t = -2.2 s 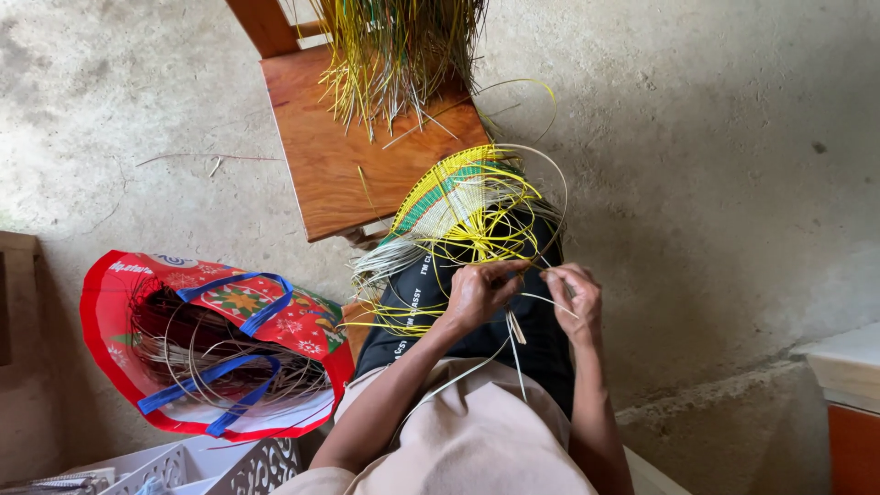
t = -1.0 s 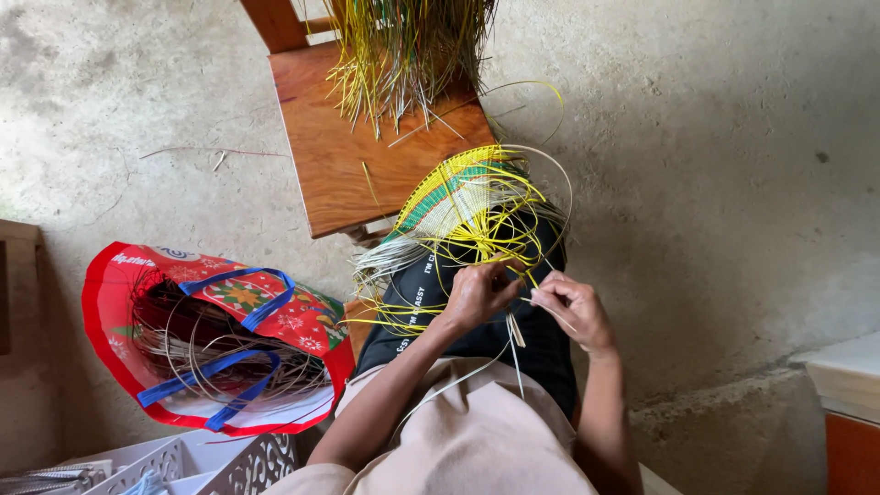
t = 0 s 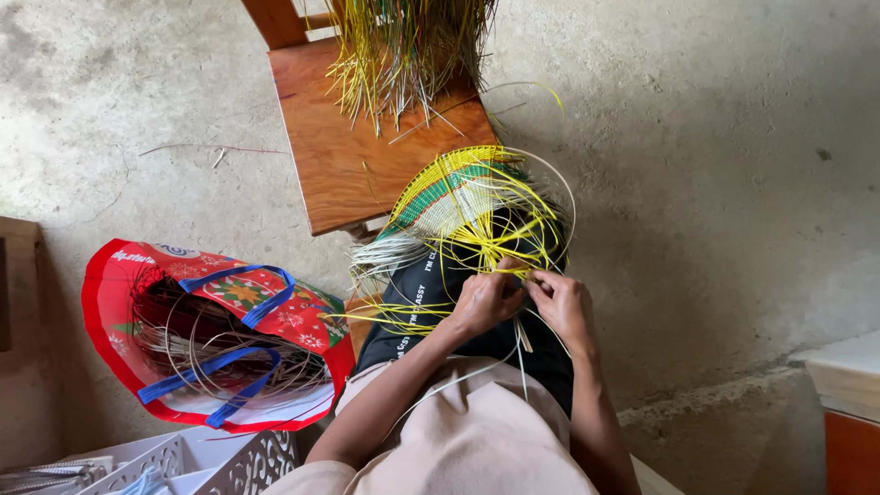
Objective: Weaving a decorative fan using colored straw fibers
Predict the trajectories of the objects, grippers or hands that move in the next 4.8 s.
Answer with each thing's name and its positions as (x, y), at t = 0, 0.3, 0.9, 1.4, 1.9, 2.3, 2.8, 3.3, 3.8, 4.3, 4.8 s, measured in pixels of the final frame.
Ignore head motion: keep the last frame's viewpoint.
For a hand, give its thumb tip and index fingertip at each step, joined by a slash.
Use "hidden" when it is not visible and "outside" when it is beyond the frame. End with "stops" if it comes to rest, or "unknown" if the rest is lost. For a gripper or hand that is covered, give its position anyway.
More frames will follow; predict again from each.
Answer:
left hand: (519, 297)/(509, 289) (524, 298)/(520, 276) (518, 300)/(520, 274) (523, 298)/(528, 285) (520, 292)/(523, 282) (521, 292)/(520, 288) (522, 295)/(526, 287) (524, 295)/(529, 283) stops
right hand: (530, 288)/(527, 280) (526, 294)/(527, 298) (663, 301)/(665, 300) (526, 303)/(530, 315) (519, 315)/(523, 337) (530, 286)/(526, 287) (537, 286)/(533, 291) (536, 284)/(533, 290) (541, 287)/(536, 295) (537, 285)/(535, 292) (540, 277)/(534, 287)

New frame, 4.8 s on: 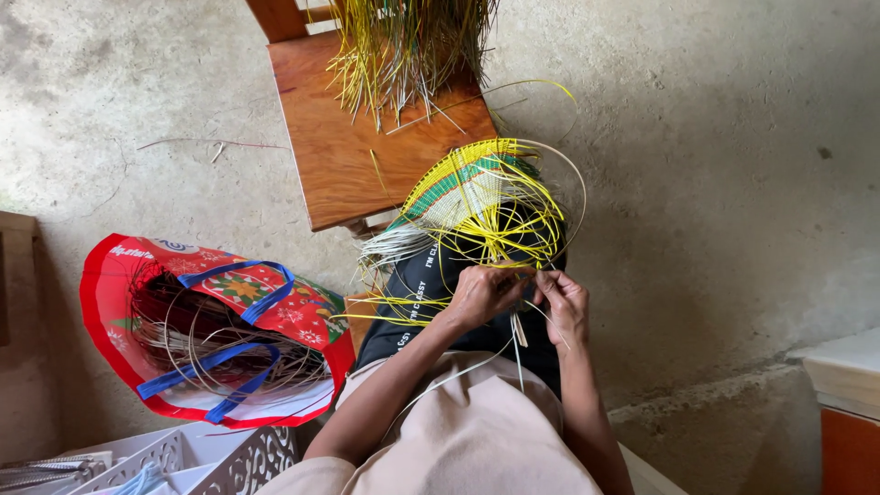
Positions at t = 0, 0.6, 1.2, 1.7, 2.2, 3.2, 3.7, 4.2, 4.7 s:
left hand: (522, 286)/(528, 274) (521, 285)/(528, 274) (520, 281)/(525, 270) (519, 283)/(526, 272) (520, 294)/(524, 282) (513, 285)/(520, 274) (510, 286)/(515, 276) (509, 287)/(513, 276) (511, 284)/(507, 275)
right hand: (539, 272)/(534, 282) (540, 276)/(535, 284) (539, 287)/(529, 306) (555, 267)/(543, 269) (540, 277)/(533, 274) (547, 269)/(544, 265) (531, 272)/(524, 270) (581, 239)/(562, 237) (607, 231)/(623, 199)

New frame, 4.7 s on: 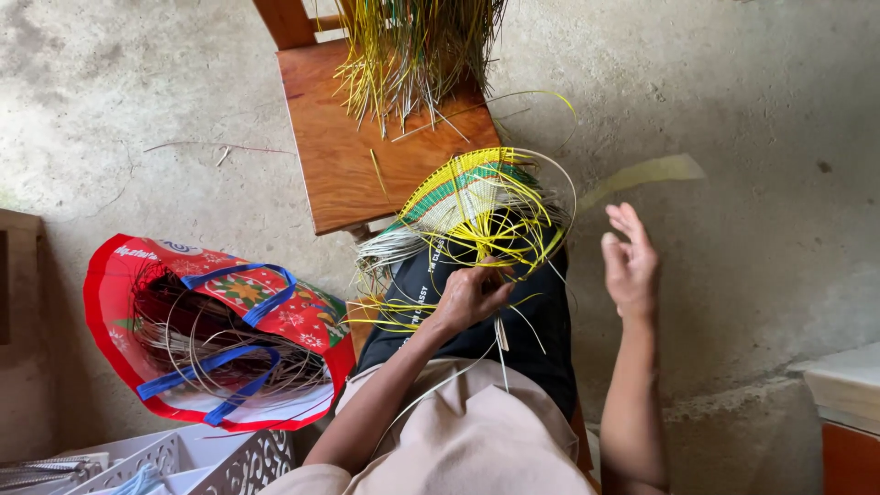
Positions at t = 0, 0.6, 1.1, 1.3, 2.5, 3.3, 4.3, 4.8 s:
partly woven yellow, green and white straw fan: (474, 214) (476, 213) (473, 212) (475, 213) (471, 206) (459, 213) (441, 204) (451, 203)
left hand: (513, 290)/(509, 281) (508, 287)/(512, 273) (511, 284)/(507, 276) (515, 286)/(505, 282) (500, 281)/(509, 274) (508, 292)/(517, 279) (499, 288)/(500, 279) (494, 289)/(492, 255)
right hand: (609, 238)/(624, 207) (530, 283)/(519, 261) (634, 266)/(614, 237) (530, 284)/(527, 277) (587, 304)/(619, 281) (557, 301)/(554, 305) (560, 300)/(554, 299) (588, 346)/(586, 342)

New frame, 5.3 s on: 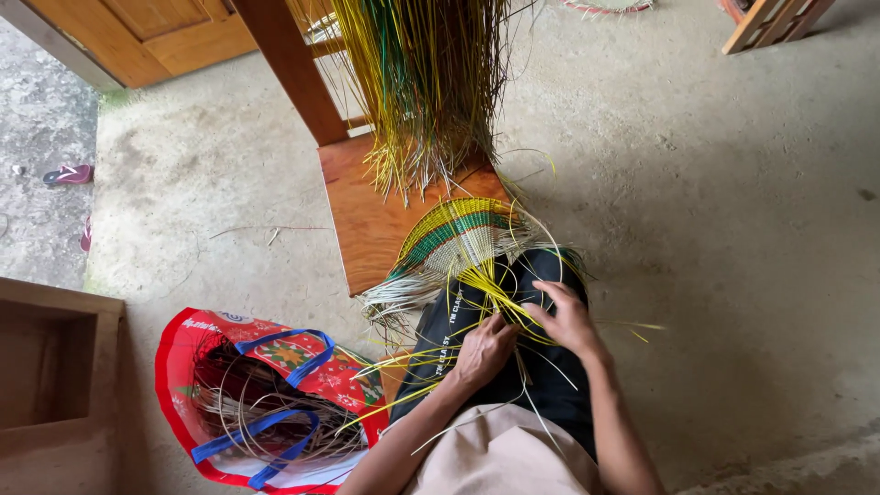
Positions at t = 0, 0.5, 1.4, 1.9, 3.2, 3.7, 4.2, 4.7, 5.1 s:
partly woven yellow, green and white straw fan: (465, 261) (481, 260) (441, 180) (428, 191) (444, 201) (425, 206) (375, 176) (404, 177) (407, 207)
left hand: (515, 337)/(518, 328) (473, 333)/(462, 314) (503, 339)/(459, 254) (506, 302)/(513, 291) (500, 326)/(493, 320) (486, 323)/(488, 325) (457, 312)/(456, 281) (471, 291)/(476, 283) (504, 307)/(500, 310)
right hand: (525, 308)/(532, 285) (502, 355)/(512, 312) (525, 309)/(533, 297) (506, 328)/(512, 307) (487, 308)/(508, 261) (499, 300)/(498, 283) (505, 310)/(515, 311) (546, 377)/(556, 331) (466, 289)/(465, 285)

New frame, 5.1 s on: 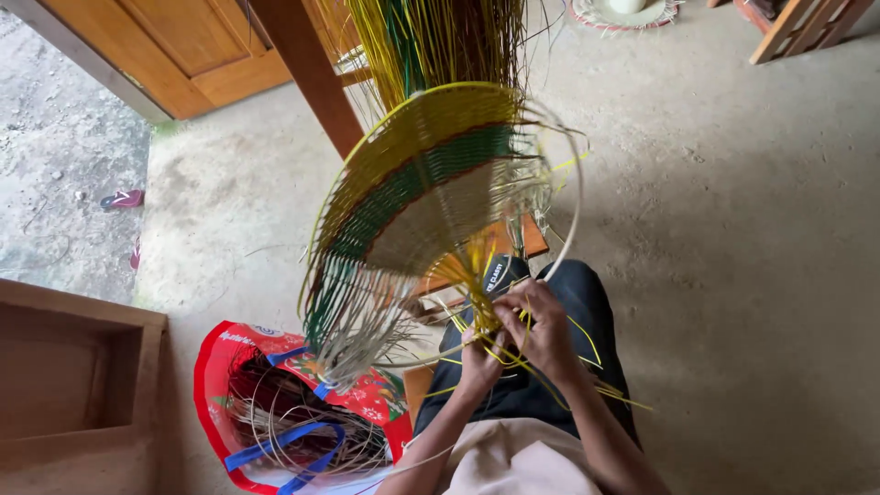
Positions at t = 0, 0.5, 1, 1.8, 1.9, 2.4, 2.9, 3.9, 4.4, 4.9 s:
partly woven yellow, green and white straw fan: (440, 231) (445, 223) (347, 233) (410, 293) (421, 295) (426, 245) (303, 201) (559, 313) (587, 305) (548, 320)
left hand: (532, 330)/(529, 332) (503, 326)/(511, 331) (453, 289)/(466, 308) (488, 335)/(484, 324) (496, 336)/(494, 324) (500, 352)/(502, 350) (431, 273)/(448, 285) (456, 293)/(464, 274) (447, 373)/(429, 324) (279, 394)/(289, 391)
right hand: (495, 309)/(494, 305) (508, 318)/(506, 317) (563, 299)/(563, 303) (527, 363)/(548, 283) (490, 349)/(510, 286) (496, 343)/(501, 302) (513, 354)/(507, 341) (640, 328)/(647, 313) (673, 331)/(678, 323) (611, 360)/(616, 344)

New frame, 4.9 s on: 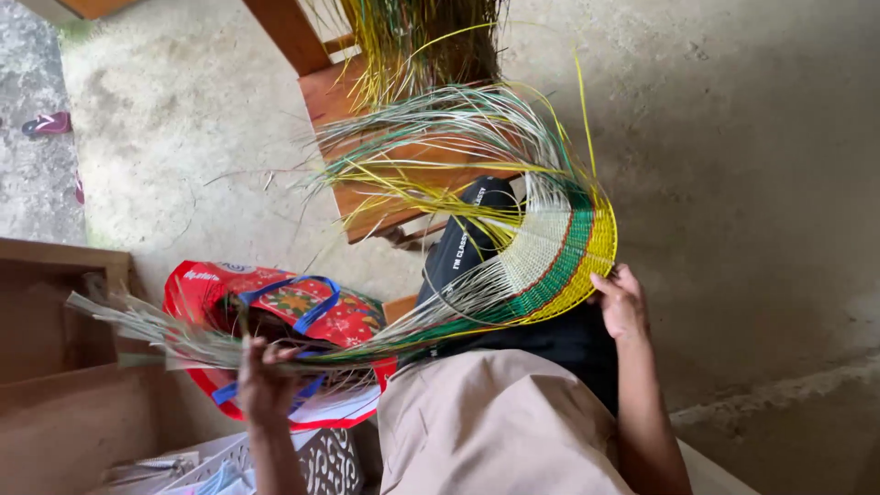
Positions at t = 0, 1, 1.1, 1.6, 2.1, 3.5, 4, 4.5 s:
partly woven yellow, green and white straw fan: (529, 245) (553, 238) (561, 238) (559, 257) (552, 266) (537, 271) (531, 269) (530, 264)
left hand: (248, 345)/(257, 341) (434, 206)/(440, 224) (439, 211)/(449, 233) (444, 259)/(456, 277) (476, 312)/(454, 314) (510, 279)/(507, 280) (508, 277)/(505, 275) (506, 270)/(505, 275)
right hand: (594, 279)/(599, 262) (643, 276)/(655, 260) (666, 255)/(676, 237) (660, 230)/(663, 208) (650, 221)/(638, 196) (637, 220)/(648, 200) (515, 274)/(516, 271) (511, 271)/(513, 268)

